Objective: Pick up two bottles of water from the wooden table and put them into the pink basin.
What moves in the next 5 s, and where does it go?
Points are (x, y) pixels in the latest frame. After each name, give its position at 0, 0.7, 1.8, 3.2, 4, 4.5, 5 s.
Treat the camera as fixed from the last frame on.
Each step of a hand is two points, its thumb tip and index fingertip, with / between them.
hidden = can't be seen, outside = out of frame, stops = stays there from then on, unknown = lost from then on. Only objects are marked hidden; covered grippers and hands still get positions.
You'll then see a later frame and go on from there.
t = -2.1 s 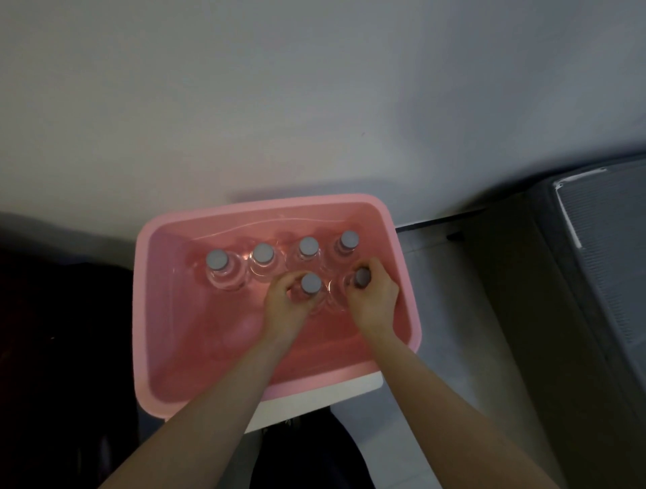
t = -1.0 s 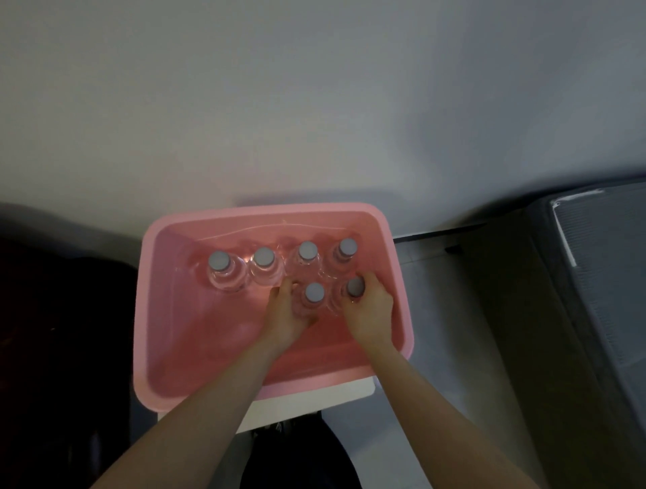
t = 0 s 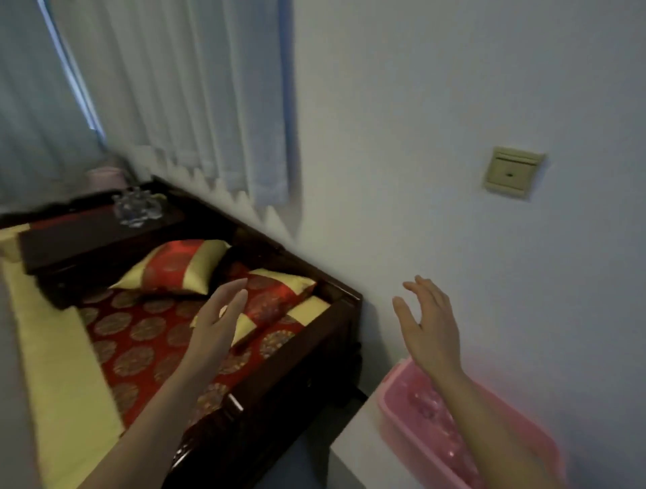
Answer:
clear water bottle with grey cap: hidden hidden hidden (98, 208) (98, 208) (98, 206) (85, 195)
clear water bottle with grey cap: hidden hidden hidden (109, 211) (109, 211) (108, 211) (89, 198)
right hand: (398, 299)/(402, 283) outside outside (36, 191)/(56, 190) (97, 203)/(113, 199) (103, 206)/(112, 202) (88, 191)/(96, 187)

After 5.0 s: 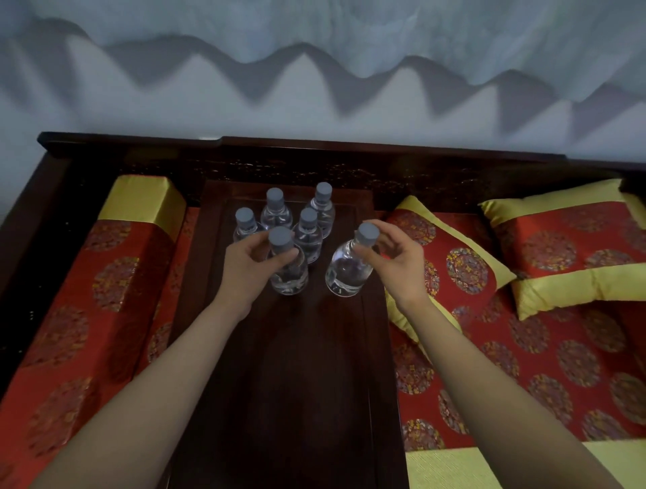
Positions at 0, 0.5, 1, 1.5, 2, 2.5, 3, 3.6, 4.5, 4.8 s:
clear water bottle with grey cap: (287, 263) (288, 311) outside outside outside outside outside outside outside outside
clear water bottle with grey cap: (351, 263) (397, 318) outside outside outside outside outside outside outside outside
left hand: (294, 253)/(287, 233) (304, 291)/(299, 261) outside/(566, 462) outside outside outside outside outside outside outside
right hand: (355, 250)/(365, 225) (407, 300)/(427, 264) outside unknown

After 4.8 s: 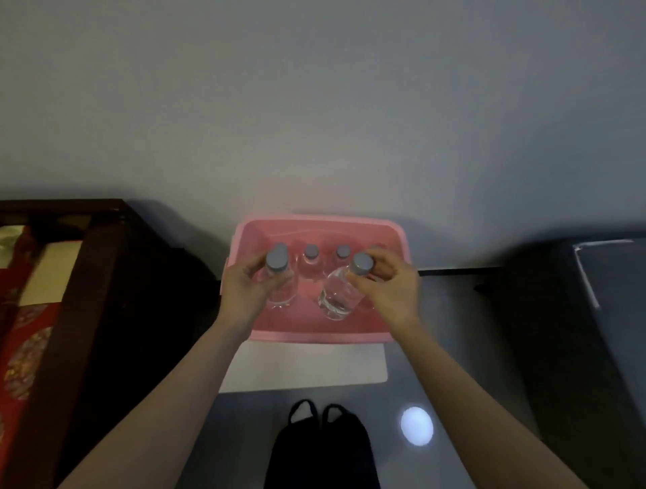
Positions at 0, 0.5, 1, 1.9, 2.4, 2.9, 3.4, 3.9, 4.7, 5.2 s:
clear water bottle with grey cap: (280, 278) (286, 274) (283, 278) (282, 285) (283, 284) (290, 293) (290, 293) hidden hidden hidden
clear water bottle with grey cap: (344, 288) (317, 277) (312, 289) (311, 289) (310, 284) (320, 295) (320, 295) hidden hidden hidden
left hand: (292, 275)/(279, 252) (297, 273)/(286, 257) (293, 285)/(284, 273) (293, 290)/(283, 278) (296, 290)/(285, 265) (245, 121)/(231, 88) unknown
right hand: (348, 279)/(358, 257) (314, 273)/(321, 255) (310, 290)/(309, 280) (311, 290)/(309, 280) (313, 280)/(315, 259) (388, 155)/(398, 119) (361, 323)/(328, 155) unknown

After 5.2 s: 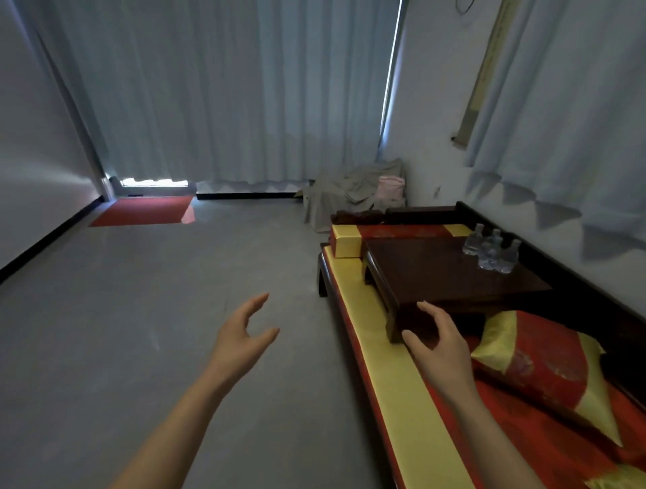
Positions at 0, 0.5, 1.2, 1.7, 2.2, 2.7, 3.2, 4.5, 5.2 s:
clear water bottle with grey cap: (473, 241) (473, 241) (473, 241) (473, 241) (473, 241) (476, 240) (469, 236) (450, 248) (520, 454)
clear water bottle with grey cap: (490, 254) (490, 254) (490, 254) (490, 254) (490, 254) (493, 253) (489, 254) (411, 280) outside
left hand: (277, 328)/(268, 293) (349, 216)/(348, 201) (414, 181)/(420, 174) (448, 200)/(456, 195) (473, 221)/(480, 218) (479, 227)/(488, 226) (473, 224)/(479, 219) (447, 224)/(456, 223) (518, 417)/(555, 437)
right hand: (406, 330)/(417, 301) (430, 230)/(441, 219) (454, 201)/(470, 199) (474, 214)/(492, 216) (479, 226)/(508, 228) (489, 235)/(512, 234) (489, 237)/(499, 236) (415, 241)/(423, 247) outside

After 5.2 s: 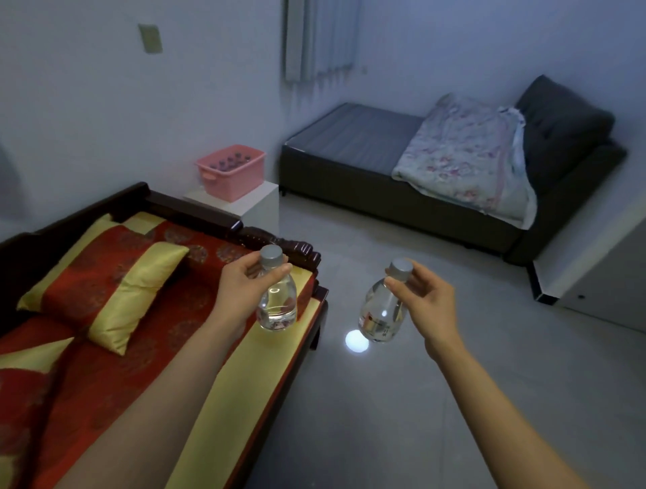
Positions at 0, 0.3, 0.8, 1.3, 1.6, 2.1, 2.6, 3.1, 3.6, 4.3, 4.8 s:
clear water bottle with grey cap: (276, 290) (327, 222) (350, 164) (332, 131) (312, 114) (274, 105) (245, 123) (245, 155) (248, 163) stops
clear water bottle with grey cap: (385, 302) (390, 236) (402, 170) (379, 134) (354, 114) (304, 98) (263, 117) (253, 147) (255, 158) (254, 165) (254, 166)
left hand: (291, 269)/(285, 254) (342, 202)/(335, 198) (358, 151)/(355, 147) (338, 118)/(331, 121) (314, 107)/(311, 104) (275, 98)/(269, 97) (245, 118)/(240, 117) (249, 152)/(243, 152) (253, 161)/(248, 161) (251, 169)/(246, 168) (252, 166)/(247, 167)
right hand: (385, 282)/(396, 260) (390, 218)/(398, 204) (404, 155)/(407, 146) (379, 121)/(380, 115) (354, 104)/(354, 99) (303, 91)/(301, 87) (262, 110)/(260, 108) (252, 143)/(249, 140) (256, 154)/(253, 153) (255, 161)/(249, 162) (254, 161)/(254, 163)

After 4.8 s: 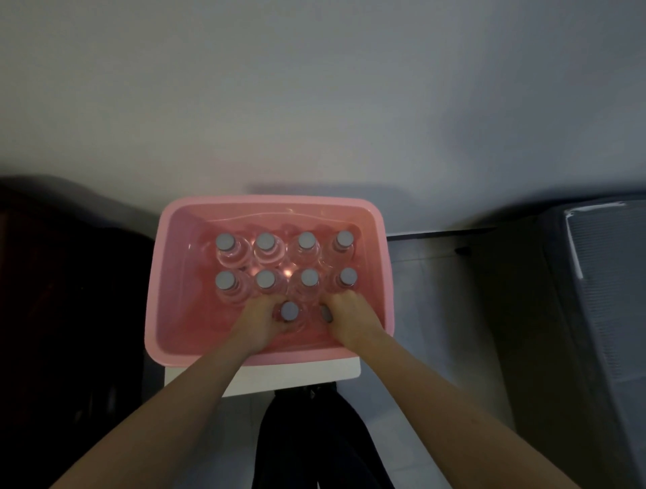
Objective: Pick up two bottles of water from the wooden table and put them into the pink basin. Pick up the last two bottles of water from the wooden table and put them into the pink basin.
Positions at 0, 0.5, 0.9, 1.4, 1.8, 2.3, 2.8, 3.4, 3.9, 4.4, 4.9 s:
left hand: (302, 329)/(298, 309) (281, 290)/(283, 281) outside unknown
right hand: (335, 313)/(328, 313) (353, 287)/(348, 287) (376, 80)/outside unknown

